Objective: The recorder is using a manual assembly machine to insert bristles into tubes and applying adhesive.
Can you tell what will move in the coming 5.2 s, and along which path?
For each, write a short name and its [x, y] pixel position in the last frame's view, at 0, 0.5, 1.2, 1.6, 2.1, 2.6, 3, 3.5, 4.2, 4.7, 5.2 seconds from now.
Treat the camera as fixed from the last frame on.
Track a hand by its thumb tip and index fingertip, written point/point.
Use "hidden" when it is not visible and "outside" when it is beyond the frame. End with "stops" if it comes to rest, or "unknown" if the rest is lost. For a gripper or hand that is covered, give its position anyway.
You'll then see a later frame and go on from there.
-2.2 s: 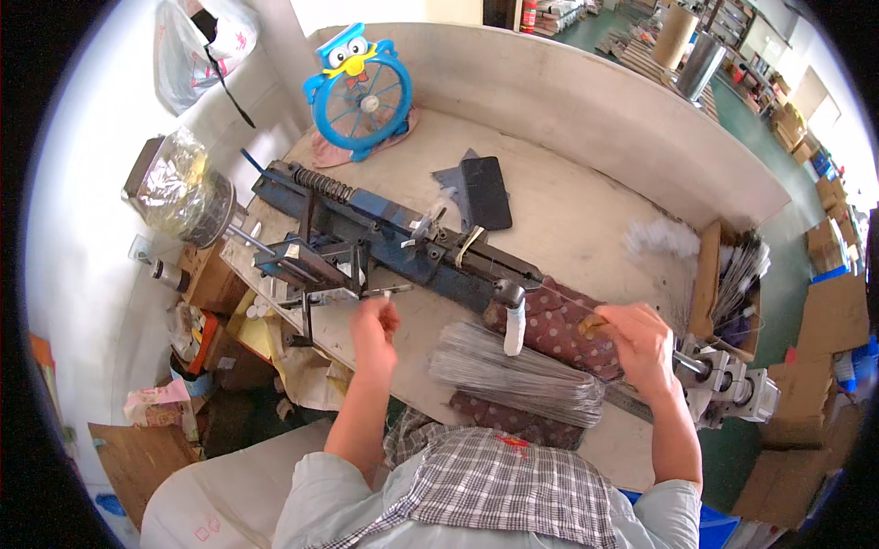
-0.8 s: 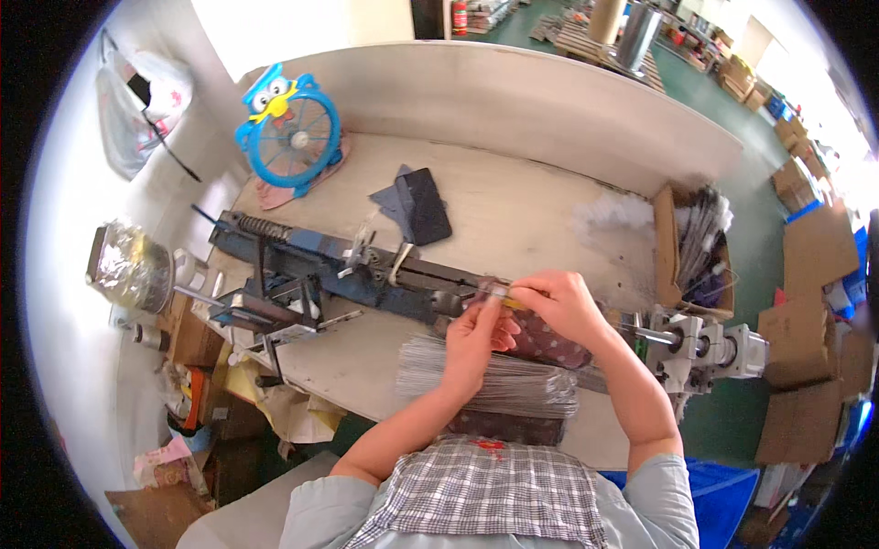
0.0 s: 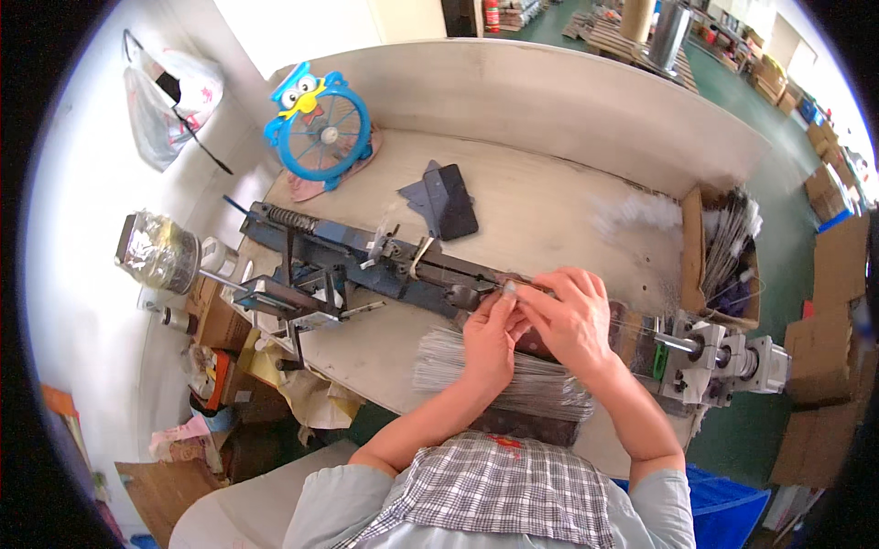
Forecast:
black hand crank: [290, 365] [290, 365] [290, 365] [290, 365] [290, 365] [290, 365] [290, 365] [290, 365] [290, 365] [290, 365] [261, 360]
white bristle tuft: [510, 290] [509, 291] [511, 288] [514, 289] [512, 290] [516, 292] [515, 292] [513, 292] [538, 298] stops
left hand: [507, 297]/[513, 291] [511, 298]/[517, 288] [500, 296]/[512, 291] [513, 299]/[516, 288] [506, 297]/[511, 289] [511, 300]/[515, 291] [512, 297]/[515, 286] [510, 298]/[514, 288] [479, 292]/[511, 289] [462, 327]/[469, 315] [258, 343]/[271, 344]
right hand: [530, 306]/[529, 292] [532, 314]/[530, 290] [529, 310]/[524, 288] [537, 311]/[535, 292] [528, 307]/[527, 289] [534, 311]/[538, 294] [534, 308]/[534, 290] [533, 308]/[532, 290] [552, 317]/[556, 308] [553, 356]/[554, 345] [567, 369]/[570, 366]

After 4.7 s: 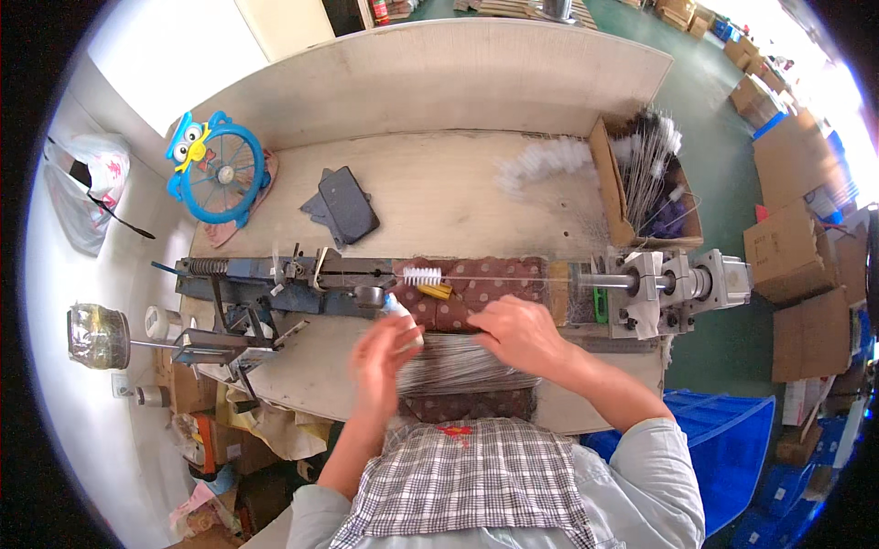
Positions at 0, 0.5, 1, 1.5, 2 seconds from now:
white-handled clamp lever: [400, 316] [400, 316] [400, 316] [362, 323] [348, 323]
black hand crank: [246, 405] [227, 411] [236, 407] stops
left hand: [381, 328]/[390, 313] [221, 395]/[234, 393] [377, 340]/[380, 332] [340, 303]/[379, 323] [541, 328]/[543, 315]
right hand: [481, 332]/[479, 321] [503, 341]/[505, 338] [530, 325]/[529, 324] [538, 341]/[529, 331] [639, 254]/[627, 237]

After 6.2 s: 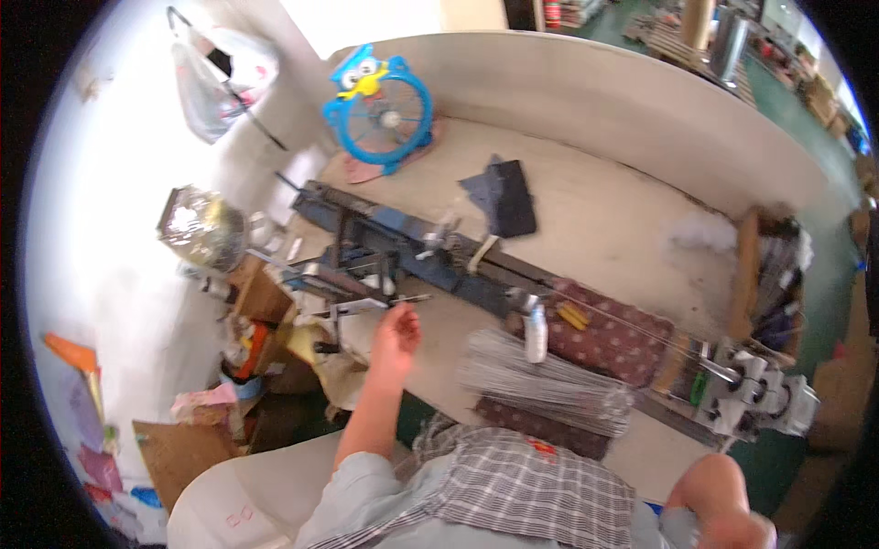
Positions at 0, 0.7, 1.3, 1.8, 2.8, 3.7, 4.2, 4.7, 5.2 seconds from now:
yellow brass bristle clip: [573, 314] [587, 359] [632, 326] [626, 327] [582, 307] hidden hidden hidden [582, 293]
white bristle tuft: hidden [514, 336] [639, 319] [584, 298] [579, 301] [577, 304] [576, 305] [580, 306] [585, 306]
left hand: [398, 305]/[405, 309] [504, 345]/[509, 353] [615, 329]/[621, 331] [573, 308]/[582, 312] [546, 300]/[567, 299] [564, 302]/[574, 300] [565, 303]/[576, 298] [568, 307]/[574, 299] [558, 298]/[576, 296]
right hand: outside [600, 365]/[606, 354] [647, 337]/[652, 323] [645, 331]/[650, 321] [576, 311]/[587, 287] [592, 321]/[591, 302] [592, 320]/[594, 303] [595, 323]/[596, 306] [599, 324]/[603, 299]

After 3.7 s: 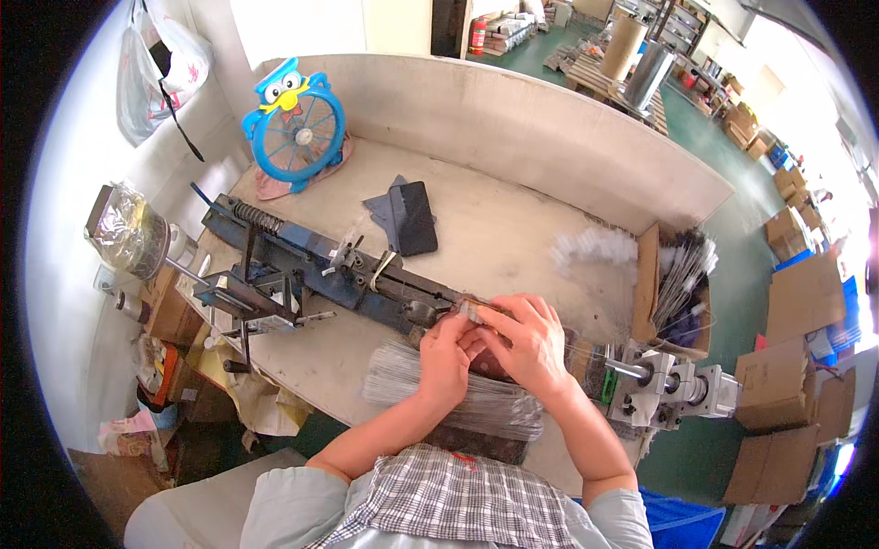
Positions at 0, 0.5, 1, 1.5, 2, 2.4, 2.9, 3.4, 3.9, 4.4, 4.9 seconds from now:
white-handled clamp lever: [439, 348] [439, 348] [439, 348] [439, 348] [439, 348] [439, 348] [439, 348] [464, 348] [419, 336] [404, 330] [404, 330]
yellow brass bristle clip: hidden hidden hidden [477, 305] [473, 326] stops
white bristle tuft: [470, 313] [469, 314] [473, 314] [476, 314] [498, 320] [498, 320] [498, 320] [498, 320] [498, 320] [495, 319] hidden
thin metal brush wire: hidden hidden hidden hidden hidden hidden hidden hidden [648, 318] [585, 273] [506, 335]
left hand: [460, 315]/[470, 313] [461, 316]/[472, 311] [464, 320]/[470, 312] [453, 312]/[471, 309] [419, 309]/[469, 312] [389, 340]/[403, 334] [217, 344]/[230, 345] [483, 347]/[485, 359] [435, 350]/[459, 376] [549, 338]/[551, 337] [468, 374]/[473, 365]
right hand: [489, 332]/[486, 313] [489, 331]/[489, 314] [491, 333]/[492, 317] [495, 333]/[497, 309] [510, 342]/[512, 335] [520, 375]/[520, 365] [541, 397]/[540, 394] [555, 403]/[549, 393] [675, 355]/[671, 338] [617, 341]/[616, 327] [520, 343]/[522, 339]

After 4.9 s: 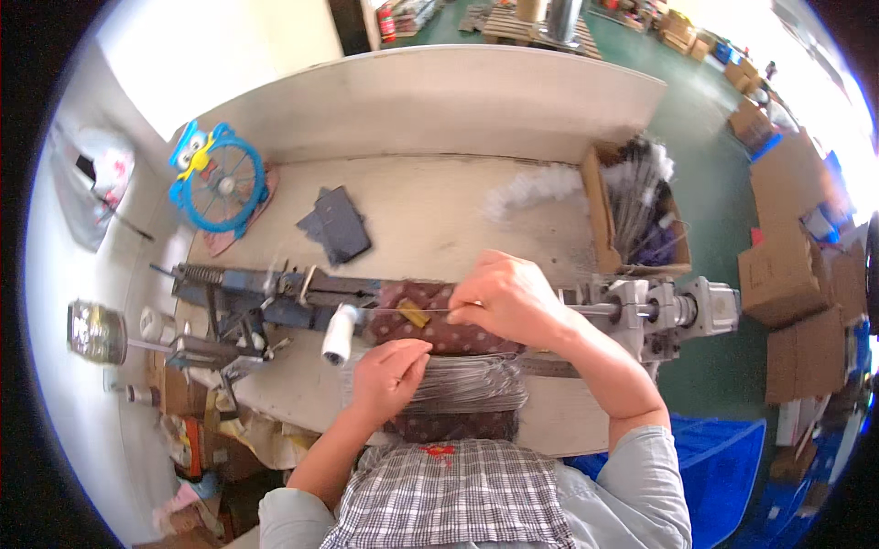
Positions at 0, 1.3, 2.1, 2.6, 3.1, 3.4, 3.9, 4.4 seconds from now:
white-handled clamp lever: [339, 334] [391, 336] [384, 343] stops
yellow brass bristle clip: [413, 313] hidden [433, 300] [468, 301] [412, 295] [415, 299] hidden hidden
white bristle tuft: hidden hidden [355, 340] [449, 295] [393, 298] [391, 301] stops
left hand: [426, 359]/[428, 349] [408, 342]/[389, 336] [365, 349]/[375, 350] [455, 306]/[465, 307] [401, 306]/[413, 311] [384, 299]/[418, 301] [397, 303]/[409, 298] [405, 305]/[408, 303]
right hand: [459, 315]/[462, 310] [428, 333]/[424, 328] [462, 299]/[447, 286] [483, 306]/[475, 293] [425, 295]/[425, 288] [423, 299]/[422, 287] [415, 309]/[408, 293] [422, 314]/[415, 296]

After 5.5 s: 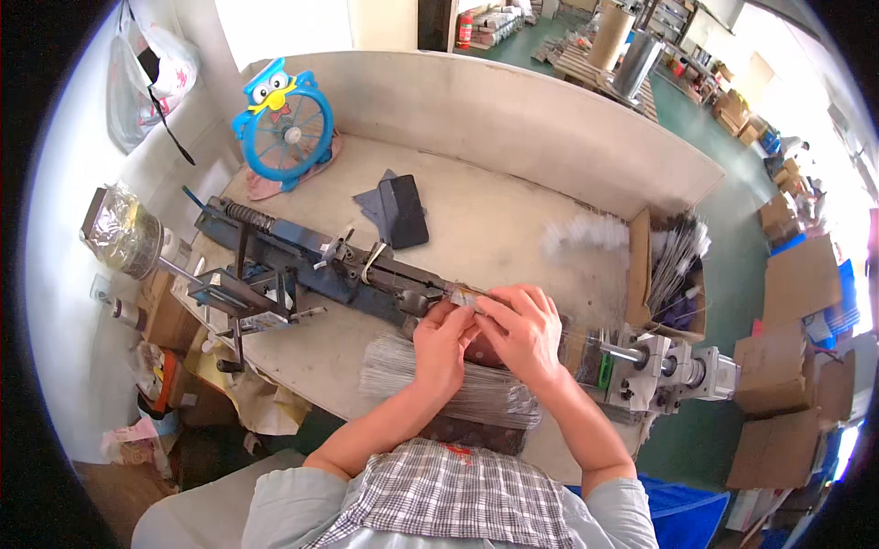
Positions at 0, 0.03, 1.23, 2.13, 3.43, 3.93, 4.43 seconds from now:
thin metal brush wire: [482, 308] [482, 308] [482, 308] [482, 308] [524, 331] hidden hidden
white bristle tuft: [463, 298] [464, 298] [480, 306] [480, 306] [483, 327] hidden hidden
thin metal brush wire: hidden hidden hidden hidden [652, 233] [588, 302] [504, 314]
left hand: [464, 310]/[468, 304] [464, 310]/[468, 304] [423, 299]/[464, 300] [230, 347]/[243, 346] [571, 346]/[571, 336] [573, 306]/[578, 298] [491, 364]/[496, 364]
right hand: [488, 320]/[487, 302] [488, 320]/[487, 303] [502, 329]/[504, 320] [541, 381]/[539, 375] [652, 358]/[641, 332] [607, 326]/[607, 311] [539, 330]/[543, 323]

